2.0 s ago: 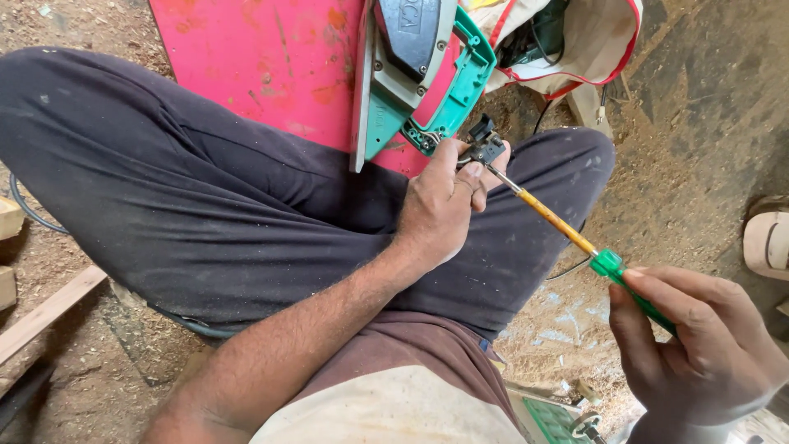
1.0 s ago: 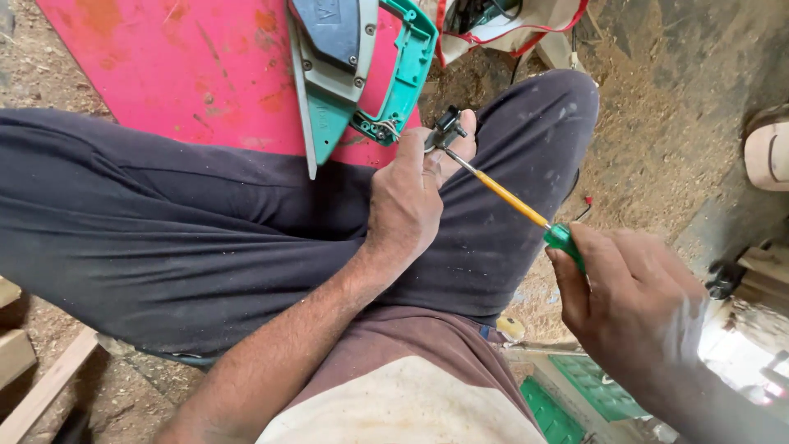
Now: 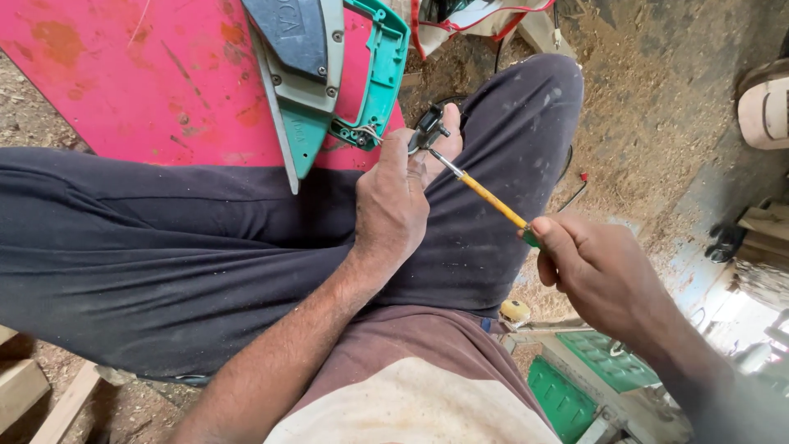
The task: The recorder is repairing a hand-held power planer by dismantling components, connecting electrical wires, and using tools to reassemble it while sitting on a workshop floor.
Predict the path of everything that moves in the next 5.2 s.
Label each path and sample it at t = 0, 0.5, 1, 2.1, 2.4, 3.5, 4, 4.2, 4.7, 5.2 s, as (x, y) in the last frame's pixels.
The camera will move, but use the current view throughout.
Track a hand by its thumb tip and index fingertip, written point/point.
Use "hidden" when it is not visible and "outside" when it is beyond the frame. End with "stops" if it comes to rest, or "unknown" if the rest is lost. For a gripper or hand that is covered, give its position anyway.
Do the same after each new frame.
green and yellow screwdriver: (519, 222) (518, 224) (516, 225) (514, 219) (507, 235) (507, 232) (523, 235) (534, 226) (509, 225) (513, 225)
left hand: (416, 155)/(414, 137) (417, 153)/(414, 137) (420, 155)/(417, 140) (426, 153)/(427, 142) (427, 152)/(426, 142) (427, 154)/(431, 131) (428, 152)/(430, 136) (426, 149)/(420, 123) stops
right hand: (536, 229)/(551, 258) (529, 232)/(542, 255) (516, 245)/(537, 239) (517, 245)/(530, 225) (510, 251)/(512, 252) (497, 264)/(516, 237) (541, 244)/(512, 256) (525, 258)/(538, 225) (506, 255)/(516, 222) (512, 255)/(522, 223)

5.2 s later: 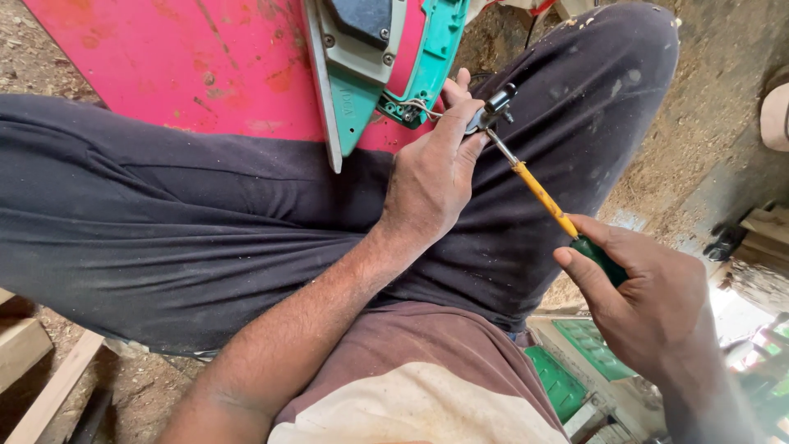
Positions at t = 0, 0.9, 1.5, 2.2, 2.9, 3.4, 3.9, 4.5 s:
green and yellow screwdriver: (565, 223) (556, 235) (566, 226) (564, 225) (538, 211) (525, 228) (497, 219) (436, 85)
black trigger switch with wires: (494, 109) (495, 117) (486, 96) (493, 105) (493, 115) (495, 109) (447, 77) (384, 13)
green power planer: (376, 47) (376, 47) (376, 47) (376, 47) (376, 47) (376, 47) outside outside
left hand: (481, 138)/(478, 98) (479, 142)/(480, 106) (479, 129)/(479, 97) (479, 124)/(478, 105) (473, 117)/(484, 101) (471, 107)/(491, 92) (441, 73)/(447, 60) (379, 5)/(389, 5)
right hand: (560, 257)/(574, 222) (593, 237)/(559, 243) (570, 258)/(582, 223) (567, 256)/(575, 224) (548, 254)/(545, 215) (533, 251)/(534, 222) (504, 245)/(491, 217) (437, 150)/(423, 119)

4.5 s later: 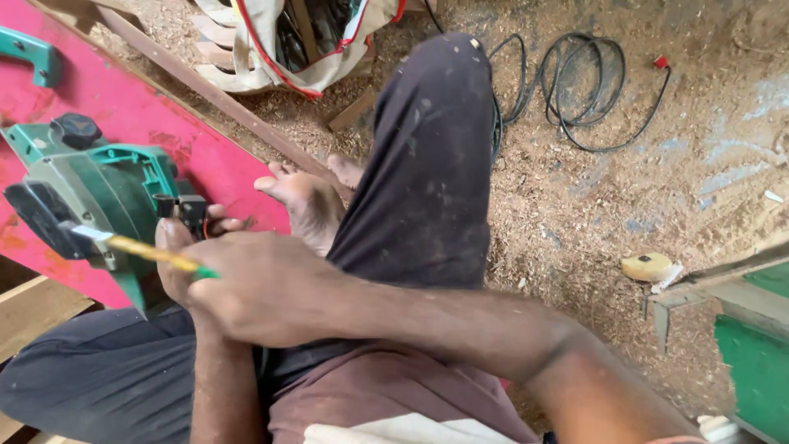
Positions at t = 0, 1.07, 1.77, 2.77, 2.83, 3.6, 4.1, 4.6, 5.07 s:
black trigger switch with wires: (185, 212) (124, 351) hidden hidden hidden hidden hidden hidden hidden
green power planer: (99, 203) (158, 204) stops
white tool bag with red trim: (314, 37) (314, 37) (341, 54) (355, 75) (357, 68) (348, 69) (358, 65) (391, 48) (371, 43)
left hand: (168, 218)/(194, 200) (124, 347)/(135, 329) (353, 171)/(377, 167) (363, 183)/(370, 184) (362, 183)/(370, 185) (363, 192)/(375, 195) (372, 216)/(375, 212) (359, 286)/(361, 283) (348, 383)/(350, 379)
right hand: (195, 296)/(200, 273) (264, 83)/(268, 93) (299, 88)/(295, 111) (328, 90)/(328, 86) (324, 84)/(326, 79) (337, 73)/(336, 62) (344, 69)/(347, 53) (354, 49)/(357, 44) (335, 42)/(338, 43)

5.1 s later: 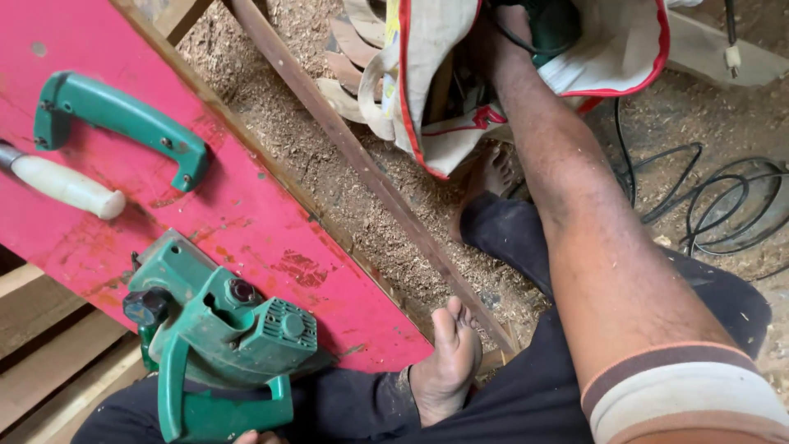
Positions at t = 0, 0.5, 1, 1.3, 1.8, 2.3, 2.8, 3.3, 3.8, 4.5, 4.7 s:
black trigger switch with wires: hidden hidden hidden hidden hidden hidden (252, 424) (269, 396) (266, 400) (261, 416) (254, 423)
sliding bevel with slotted metal blade: hidden hidden hidden hidden hidden hidden hidden hidden (569, 410) outside outside
white tool bag with red trim: (518, 64) (499, 54) (499, 66) (504, 75) (492, 81) (497, 90) (504, 48) (535, 11) (440, 206) stops
right hand: (462, 27)/(465, 24) (467, 50)/(468, 38) (460, 29)/(469, 15) (475, 58)/(479, 37) (480, 44)/(493, 12) (588, 114)/(601, 66) (490, 88)/(494, 75) (498, 63)/(516, 36) outside/(594, 424) outside outside

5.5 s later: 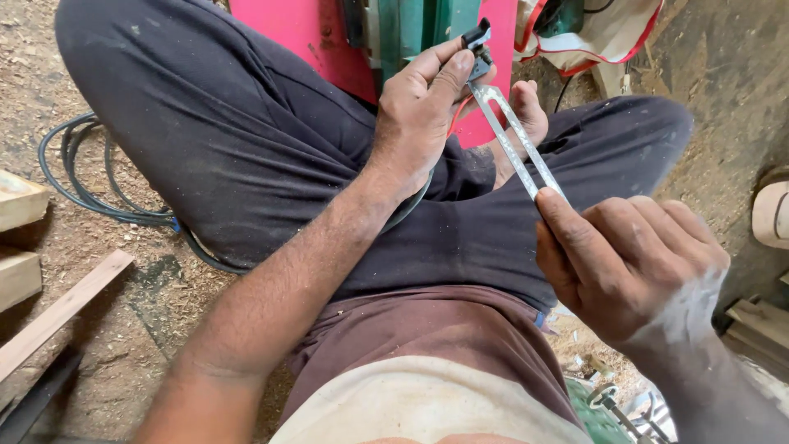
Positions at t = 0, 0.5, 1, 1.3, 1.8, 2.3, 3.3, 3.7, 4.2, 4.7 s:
black trigger switch with wires: (477, 53) (483, 57) (479, 62) (475, 60) (473, 55) (472, 56) (476, 65) (476, 71) (474, 68) (469, 67)
sliding bevel with slotted metal blade: (545, 187) (549, 181) (546, 191) (554, 201) (548, 188) (555, 183) (557, 177) (537, 178) (548, 191) (528, 207)
left hand: (463, 59)/(480, 41) (468, 63)/(479, 41) (465, 70)/(477, 48) (461, 69)/(476, 46) (458, 63)/(470, 42) (456, 65)/(466, 45) (462, 75)/(470, 52) (458, 77)/(467, 54) (453, 72)/(470, 54) (445, 71)/(466, 51)
right hand: (544, 217)/(544, 193) (565, 208)/(567, 184) (562, 211)/(555, 182) (594, 206)/(565, 182) (559, 220)/(564, 191) (559, 213)/(554, 187) (578, 198)/(570, 177) (555, 212)/(546, 173) (562, 203)/(554, 178) (561, 213)/(534, 189)

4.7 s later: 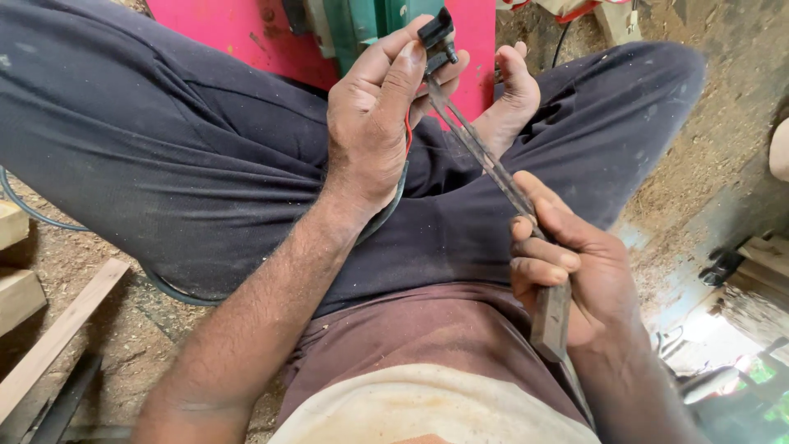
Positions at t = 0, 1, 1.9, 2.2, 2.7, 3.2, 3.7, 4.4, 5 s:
sliding bevel with slotted metal blade: (518, 200) (537, 172) (546, 161) (530, 189) (527, 174) (526, 171) (523, 174) (538, 176) (531, 172)
right hand: (555, 206)/(524, 179) (542, 200)/(538, 180) (567, 185)/(561, 162) (549, 209)/(534, 183) (549, 204)/(543, 172) (546, 202)/(541, 170) (548, 203)/(538, 173) (557, 212)/(551, 186) (540, 203)/(534, 178)

